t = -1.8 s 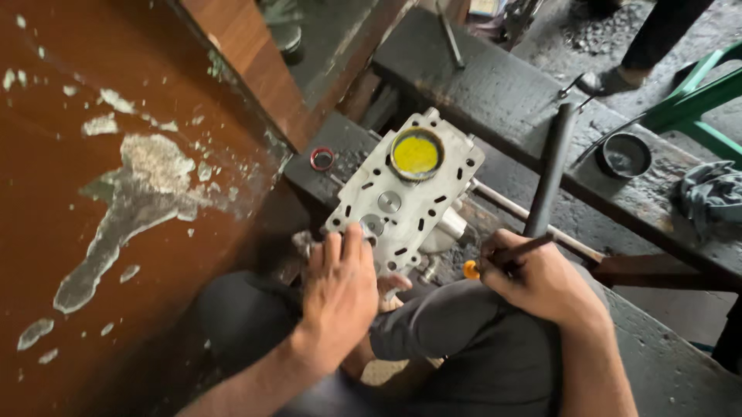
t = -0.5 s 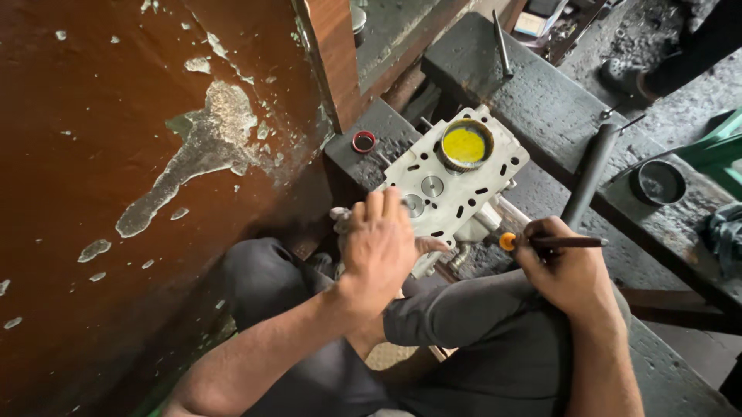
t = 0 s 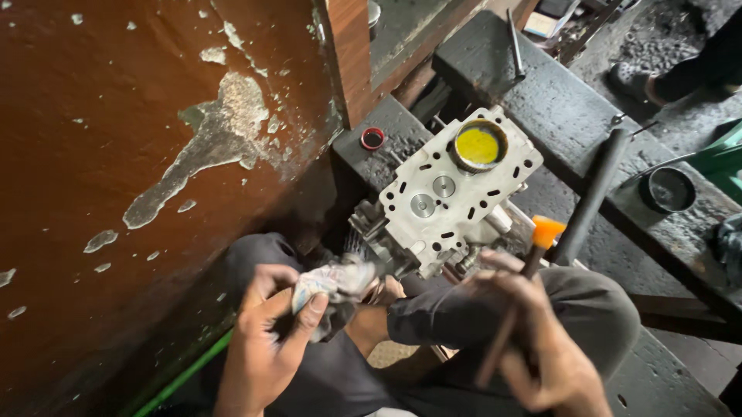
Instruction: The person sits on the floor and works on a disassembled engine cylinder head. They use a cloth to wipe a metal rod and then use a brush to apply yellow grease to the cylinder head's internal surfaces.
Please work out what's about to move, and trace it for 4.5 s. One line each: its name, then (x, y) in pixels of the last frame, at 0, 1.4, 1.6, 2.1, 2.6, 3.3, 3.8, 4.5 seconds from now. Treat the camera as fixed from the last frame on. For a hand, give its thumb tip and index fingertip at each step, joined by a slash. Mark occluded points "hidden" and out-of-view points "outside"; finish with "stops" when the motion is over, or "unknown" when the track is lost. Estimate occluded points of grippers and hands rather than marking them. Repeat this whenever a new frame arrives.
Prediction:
valve lapping stick with orange suction cup: (518, 299) (427, 371) (421, 370) (438, 364) (443, 355) (452, 337) (442, 344) (432, 349)
dirty patterned cloth rag: (332, 293) (417, 339) (399, 333) (387, 326) (369, 337) (359, 341) (360, 362) (390, 343)
left hand: (322, 304)/(322, 296) (403, 367)/(404, 348) (386, 367)/(382, 357) (389, 353)/(383, 347) (370, 333)/(373, 325) (369, 343)/(379, 334) (369, 358)/(379, 344) (402, 345)/(391, 306)
right hand: (518, 346)/(497, 280) (423, 376)/(402, 379) (422, 378)/(401, 388) (428, 372)/(423, 323) (440, 354)/(444, 328) (453, 336)/(458, 308) (441, 343)/(447, 322) (427, 357)/(419, 323)

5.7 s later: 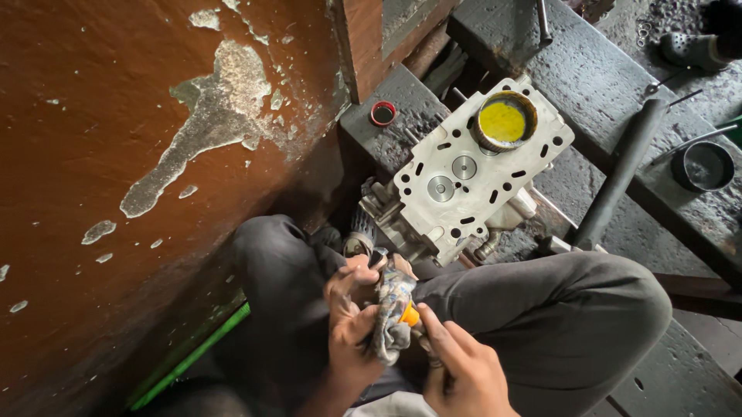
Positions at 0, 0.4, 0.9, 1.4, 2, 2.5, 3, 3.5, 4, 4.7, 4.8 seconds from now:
valve lapping stick with orange suction cup: (438, 339) (461, 343) (410, 329) (392, 314) (355, 282) (429, 306) (392, 324) (378, 311) (320, 281) (388, 310) (398, 293)
dirty patterned cloth rag: (393, 313) (396, 323) (399, 328) (404, 342) (359, 323) (404, 324) (391, 355) (384, 351) (393, 297) (389, 315) (389, 315)
left hand: (406, 323)/(392, 303) (409, 325)/(393, 306) (366, 309)/(384, 300) (413, 342)/(414, 316) (358, 286)/(371, 291) (402, 338)/(407, 293) (360, 328)/(376, 303) (376, 301)/(380, 286) (306, 256)/(308, 246) (348, 257)/(365, 253) (367, 263)/(390, 262)
right hand: (439, 360)/(419, 305) (443, 355)/(436, 307) (421, 350)/(413, 317) (411, 358)/(399, 330) (386, 334)/(387, 298) (403, 340)/(395, 314) (397, 358)/(406, 347) (396, 361)/(390, 333) (393, 332)/(392, 314) (394, 384)/(436, 304) (434, 378)/(435, 322)

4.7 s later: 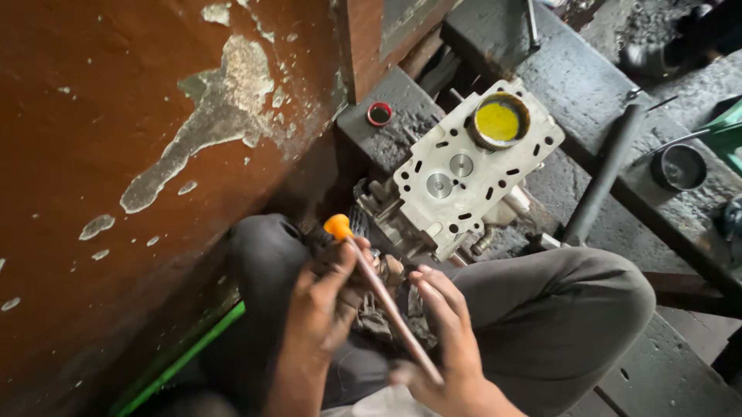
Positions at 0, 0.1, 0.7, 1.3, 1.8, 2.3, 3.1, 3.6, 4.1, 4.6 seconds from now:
valve lapping stick with orange suction cup: (386, 301) (398, 283) (468, 162) (461, 166) (462, 164) (466, 164) (505, 144) (453, 133) (463, 139) (460, 153)
left hand: (347, 250)/(363, 246) (366, 255)/(389, 254) (401, 251)/(375, 216) (362, 236)/(335, 203) (377, 245)/(366, 241) (378, 242)/(378, 240) (378, 241)/(380, 239) (379, 239)/(380, 237) (377, 235)/(378, 232) (421, 184)/(401, 157)
right hand: (393, 371)/(433, 294) (435, 360)/(434, 310) (490, 110)/(503, 148) (492, 124)/(515, 162) (520, 102)/(515, 155) (532, 95)/(513, 126) (545, 124)/(524, 125) (479, 78)/(462, 88) (466, 124)/(507, 96) (512, 45)/(467, 123)

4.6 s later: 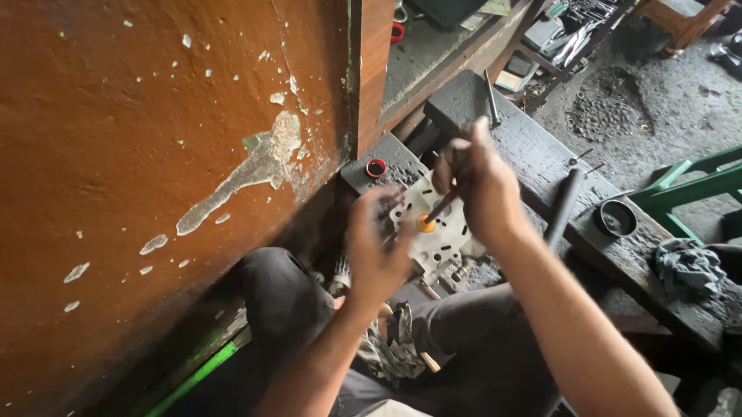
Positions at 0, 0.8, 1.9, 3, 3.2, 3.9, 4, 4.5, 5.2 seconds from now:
valve lapping stick with orange suction cup: (446, 200) (461, 204) (432, 212) (415, 211) (430, 209) (405, 209) (414, 211) (437, 208) (460, 209)
left hand: (417, 224)/(400, 203) (531, 264)/(484, 173) (503, 202)/(468, 133) (456, 149)/(446, 104) (508, 247)/(459, 164) (438, 159)/(423, 114) (465, 187)/(438, 137) (500, 221)/(452, 148) (473, 345)/(453, 285)
right hand: (479, 128)/(450, 179) (509, 140)/(499, 131) (489, 171)/(465, 157) (484, 178)/(469, 154) (502, 138)/(488, 112) (459, 170)/(462, 143) (475, 179)/(460, 153) (453, 152)/(475, 120) (502, 127)/(481, 113)

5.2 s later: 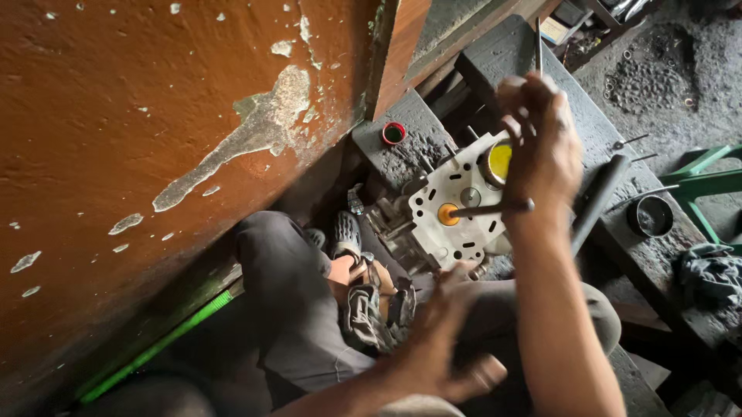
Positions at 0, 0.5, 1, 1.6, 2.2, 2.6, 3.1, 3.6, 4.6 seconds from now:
valve lapping stick with orange suction cup: (489, 210) (490, 229) (528, 225) (483, 194) (482, 201) (505, 205) (490, 188) (485, 200) (477, 185)
left hand: (481, 364)/(466, 291) (370, 260)/(366, 255) (371, 259)/(370, 257) (369, 253)/(367, 258) (367, 253)/(364, 256) (367, 250)/(364, 249) stops
right hand: (564, 120)/(537, 95) (496, 231)/(489, 223) (544, 237)/(558, 206) (503, 195)/(509, 185) (493, 207)/(514, 190) (562, 200)/(551, 205) (521, 148)/(502, 156) (502, 201)/(510, 181) (524, 161)/(509, 175)

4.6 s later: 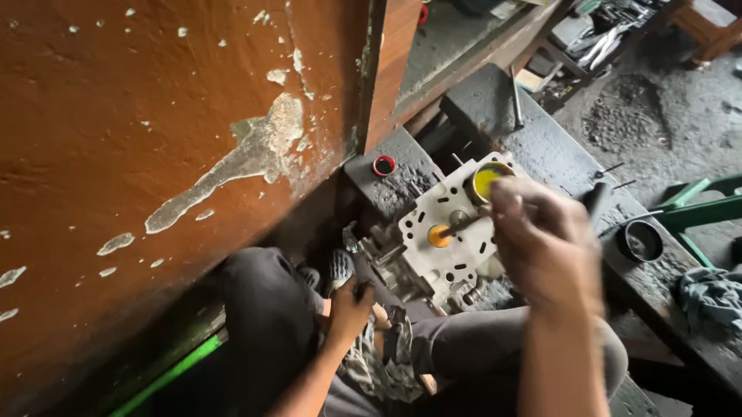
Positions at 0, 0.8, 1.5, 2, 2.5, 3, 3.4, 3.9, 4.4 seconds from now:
valve lapping stick with orange suction cup: (467, 222) (471, 238) (471, 230) (476, 228) (476, 230) (486, 230) (491, 234) (503, 231) (507, 231)
left hand: (373, 297)/(370, 295) (371, 300)/(371, 301) (369, 206)/(367, 186) (368, 208)/(375, 177) (364, 206)/(376, 177) (384, 208)/(377, 172) (441, 313)/(428, 249) (441, 307)/(428, 251) (436, 303)/(410, 256)
right hand: (505, 200)/(495, 214) (552, 176)/(541, 217) (489, 210)/(497, 189) (477, 234)/(489, 203) (478, 236)/(496, 189) (484, 240)/(507, 184) (475, 244)/(510, 188) (505, 235)/(543, 203) (511, 235)/(543, 202)

